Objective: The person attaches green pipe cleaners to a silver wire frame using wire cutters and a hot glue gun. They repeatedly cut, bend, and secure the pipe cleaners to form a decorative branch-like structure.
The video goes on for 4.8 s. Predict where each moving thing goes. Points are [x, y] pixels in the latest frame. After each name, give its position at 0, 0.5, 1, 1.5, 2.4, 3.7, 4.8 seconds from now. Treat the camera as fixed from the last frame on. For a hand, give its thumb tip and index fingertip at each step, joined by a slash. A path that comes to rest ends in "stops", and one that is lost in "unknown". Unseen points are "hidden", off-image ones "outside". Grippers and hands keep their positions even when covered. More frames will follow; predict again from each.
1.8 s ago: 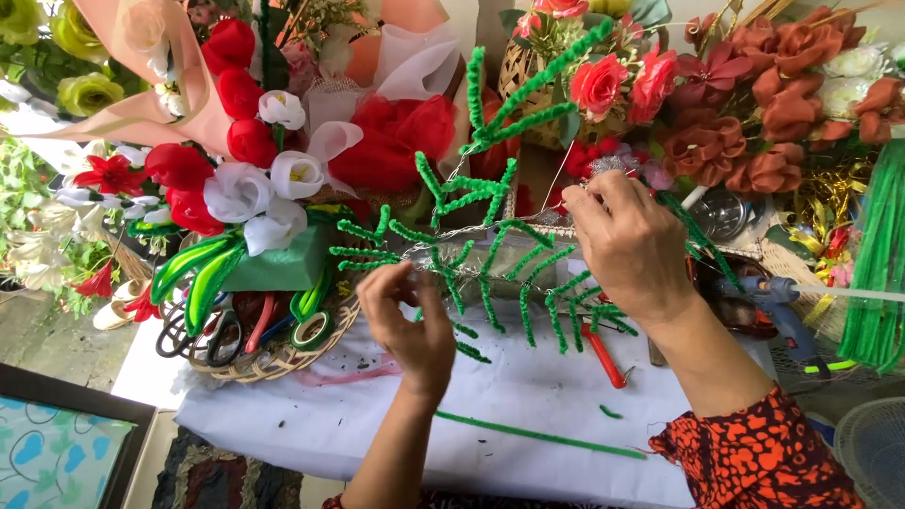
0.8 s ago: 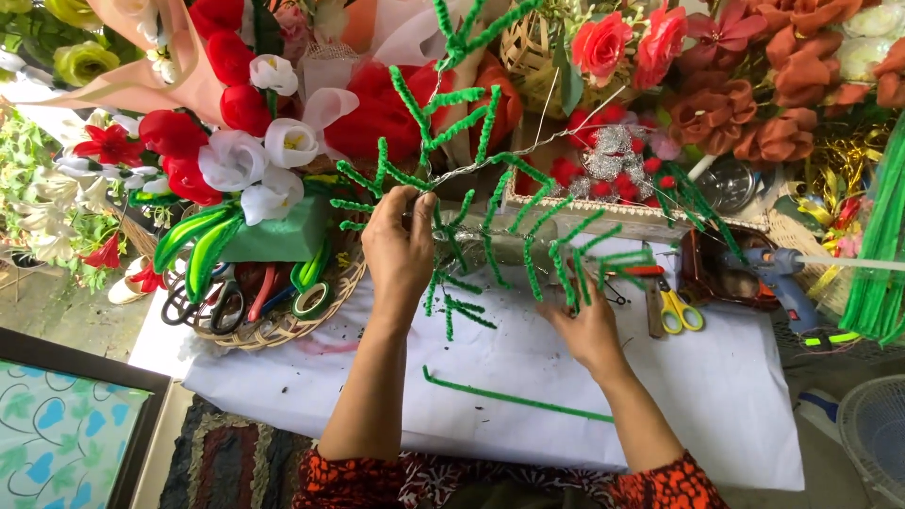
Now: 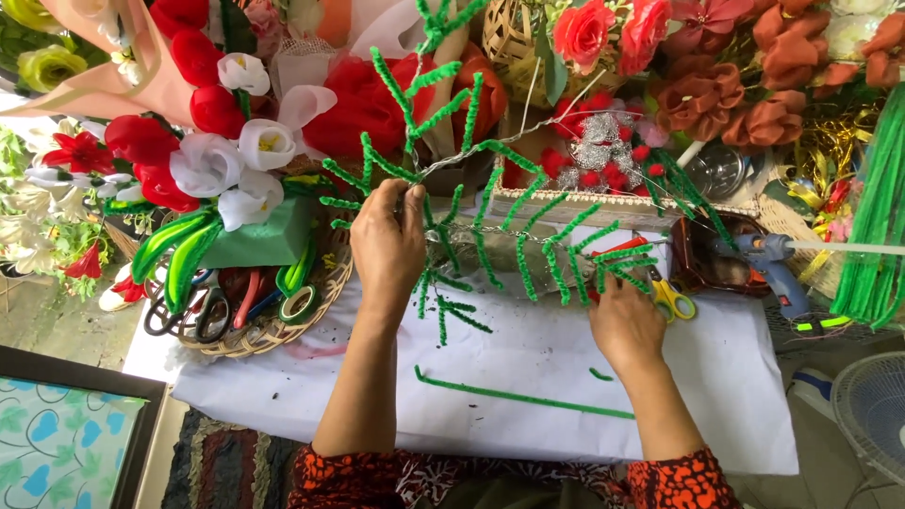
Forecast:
silver wire branch with green pipe cleaners: [420, 177] [402, 174] [406, 172] [412, 171] [424, 177] [427, 203] [432, 196]
left hand: [416, 186]/[412, 191] [395, 186]/[395, 190] [401, 183]/[397, 187] [407, 184]/[401, 185] [421, 190]/[413, 194] [416, 212]/[420, 207] [422, 208]/[427, 216]
right hand: [595, 306]/[606, 287] [596, 294]/[595, 288] [579, 285]/[572, 283] [585, 294]/[599, 280] [613, 335]/[620, 322] [534, 201]/[549, 192] [530, 191]/[529, 179]

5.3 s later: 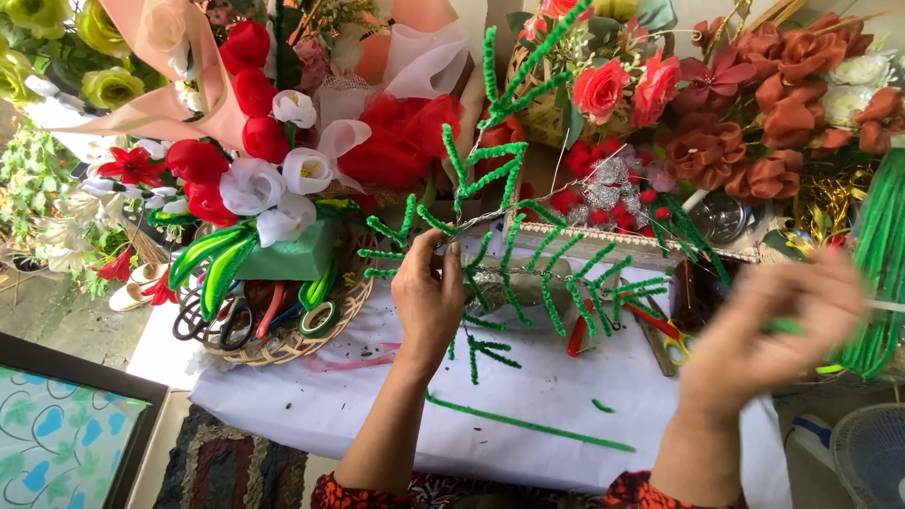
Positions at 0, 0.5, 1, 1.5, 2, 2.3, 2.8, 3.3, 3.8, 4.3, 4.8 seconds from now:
short green pipe cleaner piece: [782, 327] [500, 255] [493, 233] [485, 230] [478, 231] [497, 245] [496, 244] [493, 243] [494, 244] stops
left hand: [453, 247]/[448, 239] [448, 248]/[451, 234] [457, 242]/[459, 240] [459, 240]/[459, 243] [453, 238]/[455, 242] [460, 229]/[460, 227] [451, 232]/[455, 235] [444, 261]/[435, 239] [435, 276]/[426, 268] [436, 269]/[440, 266] [424, 264]/[431, 266]
right hand: [777, 265]/[792, 268] [473, 227]/[470, 213] [462, 211]/[462, 223] [462, 207]/[466, 223] [456, 208]/[457, 214] [480, 222]/[479, 205] [479, 222]/[479, 212] [479, 220]/[476, 205] [488, 220]/[479, 208] [499, 219]/[483, 210] [498, 219]/[485, 211]

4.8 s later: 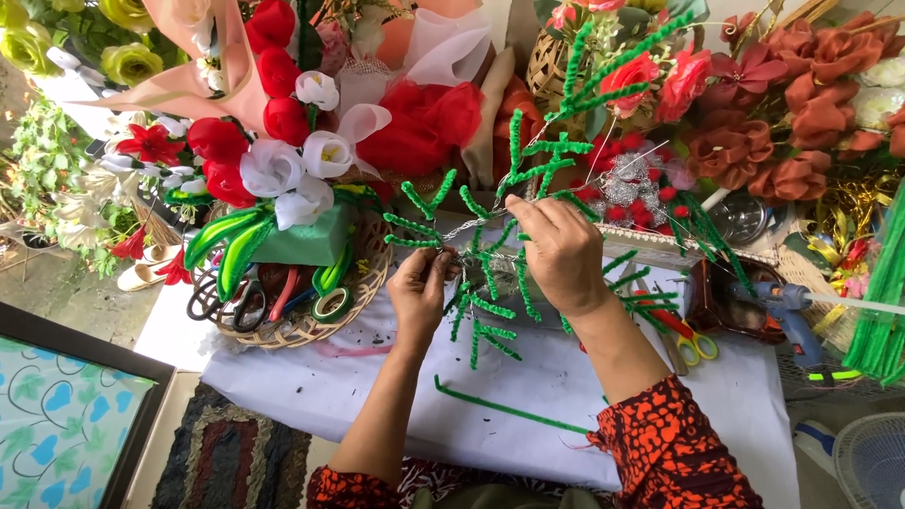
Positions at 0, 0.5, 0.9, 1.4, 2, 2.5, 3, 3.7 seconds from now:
short green pipe cleaner piece: [523, 238] [536, 238] [655, 286] [672, 339] [677, 368] [609, 358] hidden hidden
right hand: [522, 210]/[510, 201] [522, 213]/[513, 175] [636, 243]/[637, 220] [656, 301]/[651, 292] [665, 331]/[661, 324] [587, 343]/[603, 328] [568, 327]/[596, 300] [571, 328]/[600, 302]

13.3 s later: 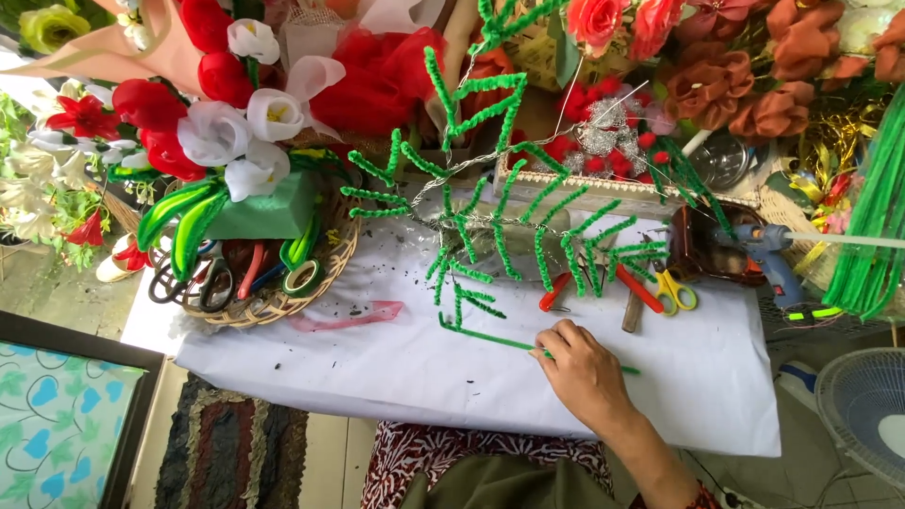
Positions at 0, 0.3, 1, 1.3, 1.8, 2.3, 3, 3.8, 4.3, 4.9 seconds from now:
short green pipe cleaner piece: [547, 355] [554, 375] [594, 183] [565, 172] [549, 192] [558, 196] [656, 200] [566, 163] [561, 172] hidden
right hand: [537, 355]/[541, 350] [534, 370]/[537, 362] [569, 165]/[579, 150] [545, 161]/[553, 144] [547, 164]/[540, 163] [537, 169]/[542, 154] [622, 165]/[627, 165] [587, 150]/[560, 136] [568, 128]/[548, 137] [574, 115]/[555, 128]

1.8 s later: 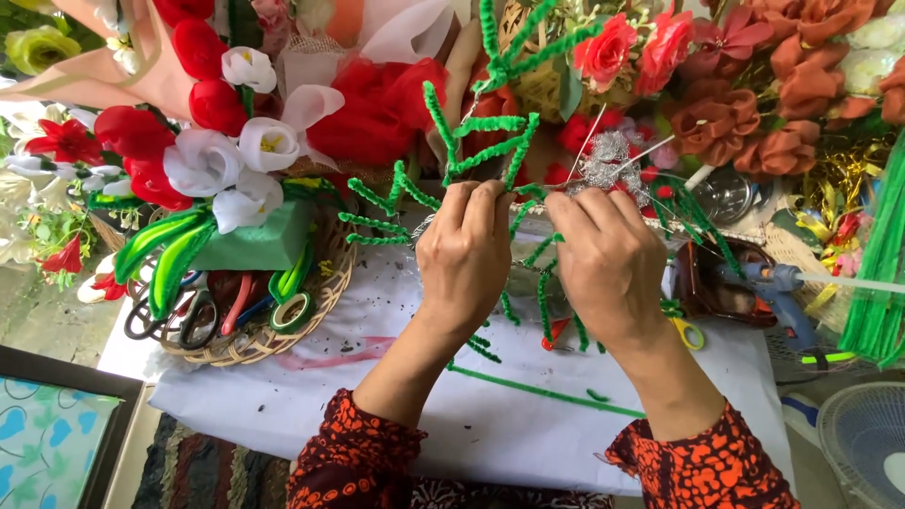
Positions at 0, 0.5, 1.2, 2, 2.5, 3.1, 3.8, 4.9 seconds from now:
short green pipe cleaner piece: [557, 238] [568, 243] [675, 251] [575, 207] [571, 217] hidden hidden [657, 223]
left hand: [507, 192]/[501, 188] [505, 193]/[498, 189] [516, 223]/[519, 213] [535, 221]/[536, 204] [544, 206]/[541, 211] [547, 211]/[550, 226] [516, 184]/[538, 204] [530, 195]/[538, 202]
right hand: [555, 208]/[548, 206] [545, 214]/[550, 198] [637, 213]/[642, 213] [596, 193]/[569, 180] [578, 172]/[558, 181] [585, 160]/[565, 172] [560, 164]/[554, 175] [633, 200]/[624, 176]

